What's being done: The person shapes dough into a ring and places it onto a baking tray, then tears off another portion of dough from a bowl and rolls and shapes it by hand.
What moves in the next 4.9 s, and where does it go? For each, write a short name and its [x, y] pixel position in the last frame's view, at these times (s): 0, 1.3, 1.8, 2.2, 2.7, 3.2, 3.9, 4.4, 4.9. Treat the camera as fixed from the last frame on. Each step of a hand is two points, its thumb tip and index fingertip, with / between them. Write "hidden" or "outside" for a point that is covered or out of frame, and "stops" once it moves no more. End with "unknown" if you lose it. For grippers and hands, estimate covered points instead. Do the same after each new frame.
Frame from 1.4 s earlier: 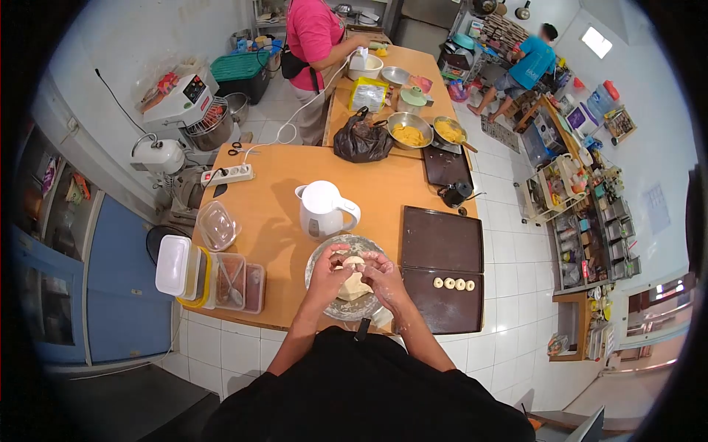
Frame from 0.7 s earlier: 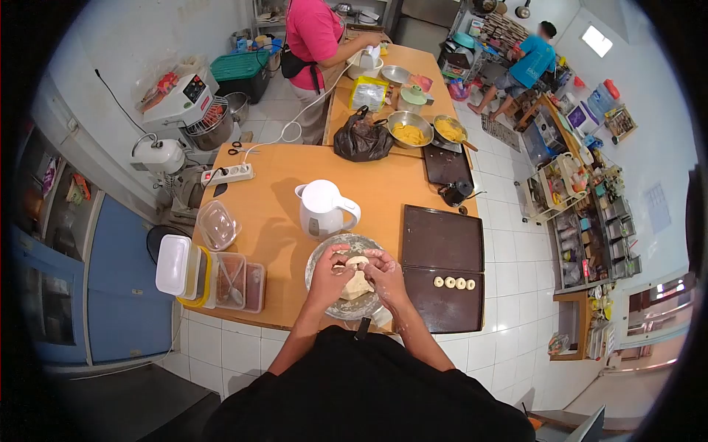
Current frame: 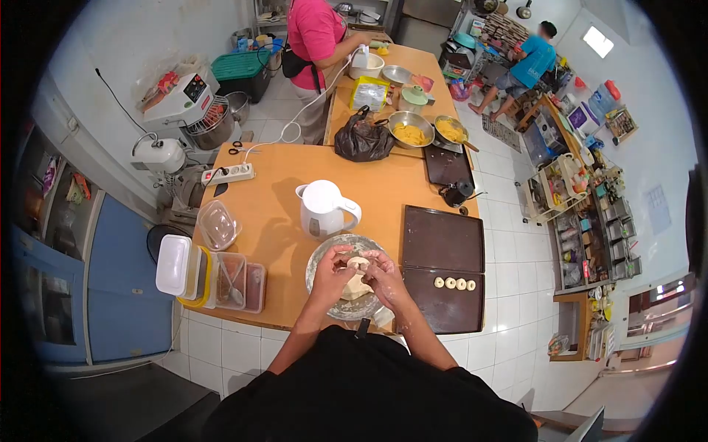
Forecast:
left hand: [356, 266]/[352, 246] [348, 259]/[355, 257] stops

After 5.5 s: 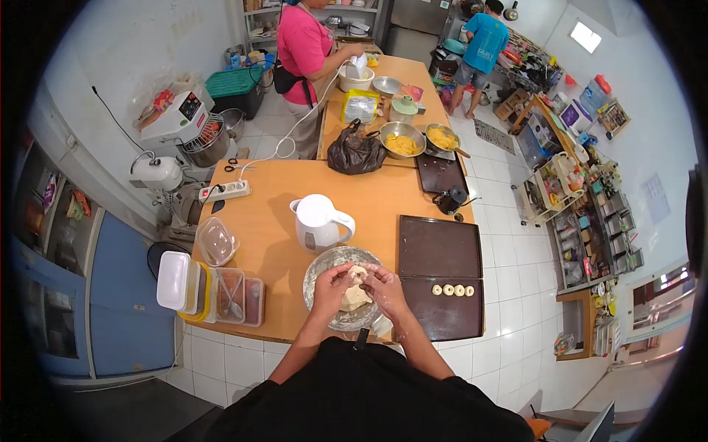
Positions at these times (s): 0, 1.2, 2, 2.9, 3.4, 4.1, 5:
small dough ring: [357, 274] [413, 279] [431, 291] stops
large lump of dough: [354, 298] [354, 298] [354, 298] [354, 298] [354, 298] [354, 298] [341, 288]
left hand: [352, 273]/[353, 262] [406, 279]/[409, 270] [428, 287]/[430, 284] [426, 285]/[427, 281] [425, 286]/[426, 281] [416, 282]/[416, 279] [348, 287]/[344, 277]
right hand: [364, 273]/[361, 263] [423, 279]/[422, 273] [440, 291]/[440, 286] [434, 292]/[435, 290] [433, 293]/[433, 290] [432, 287]/[429, 283] [362, 292]/[364, 283]

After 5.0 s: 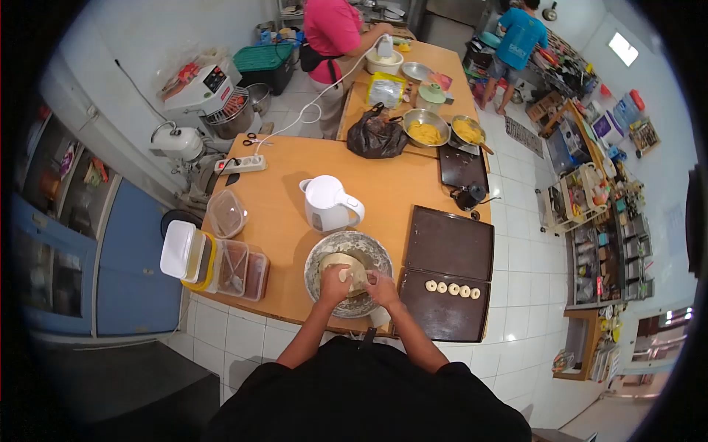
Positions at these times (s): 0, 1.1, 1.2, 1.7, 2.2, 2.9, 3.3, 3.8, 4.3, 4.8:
large lump of dough: [343, 273] [337, 268] [337, 268] [337, 270] [334, 273] [326, 276] [325, 275] [320, 272] [312, 276] [268, 306]
left hand: [350, 273]/[347, 262] [354, 282]/[360, 263] [354, 282]/[360, 263] [357, 282]/[359, 264] [355, 281]/[358, 263] [353, 286]/[364, 265] [355, 281]/[364, 266] [356, 280]/[361, 265] [357, 288]/[362, 262] [352, 256]/[364, 260]
right hand: [363, 280]/[367, 270] [363, 283]/[366, 279] [362, 282]/[365, 277] [363, 287]/[364, 284] [363, 291]/[365, 287] [369, 284]/[371, 277] [363, 288]/[369, 283] [362, 287]/[371, 286] [366, 272]/[367, 281] [349, 278]/[353, 266]

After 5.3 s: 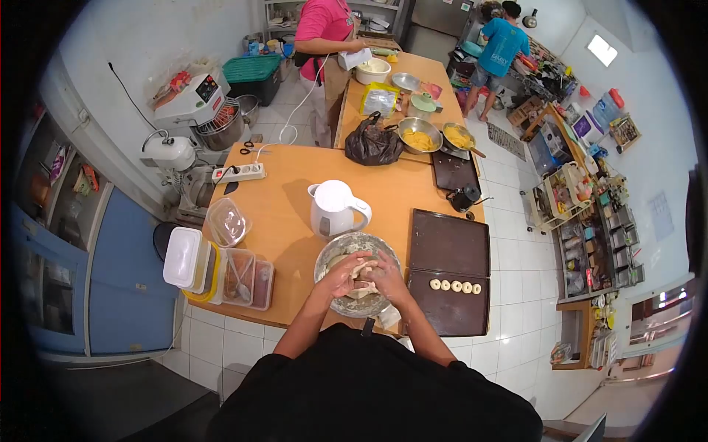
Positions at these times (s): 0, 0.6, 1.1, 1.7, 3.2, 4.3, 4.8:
left hand: [362, 255]/[369, 251] [360, 250]/[369, 245] [354, 247]/[367, 242] [344, 237]/[359, 223] [326, 243]/[336, 225] [335, 236]/[355, 226] [348, 247]/[371, 235]
right hand: [364, 274]/[365, 260] [385, 242]/[379, 242] [386, 238]/[378, 238] [357, 248]/[357, 227] [354, 264]/[351, 252] [361, 258]/[357, 237] [368, 245]/[376, 218]

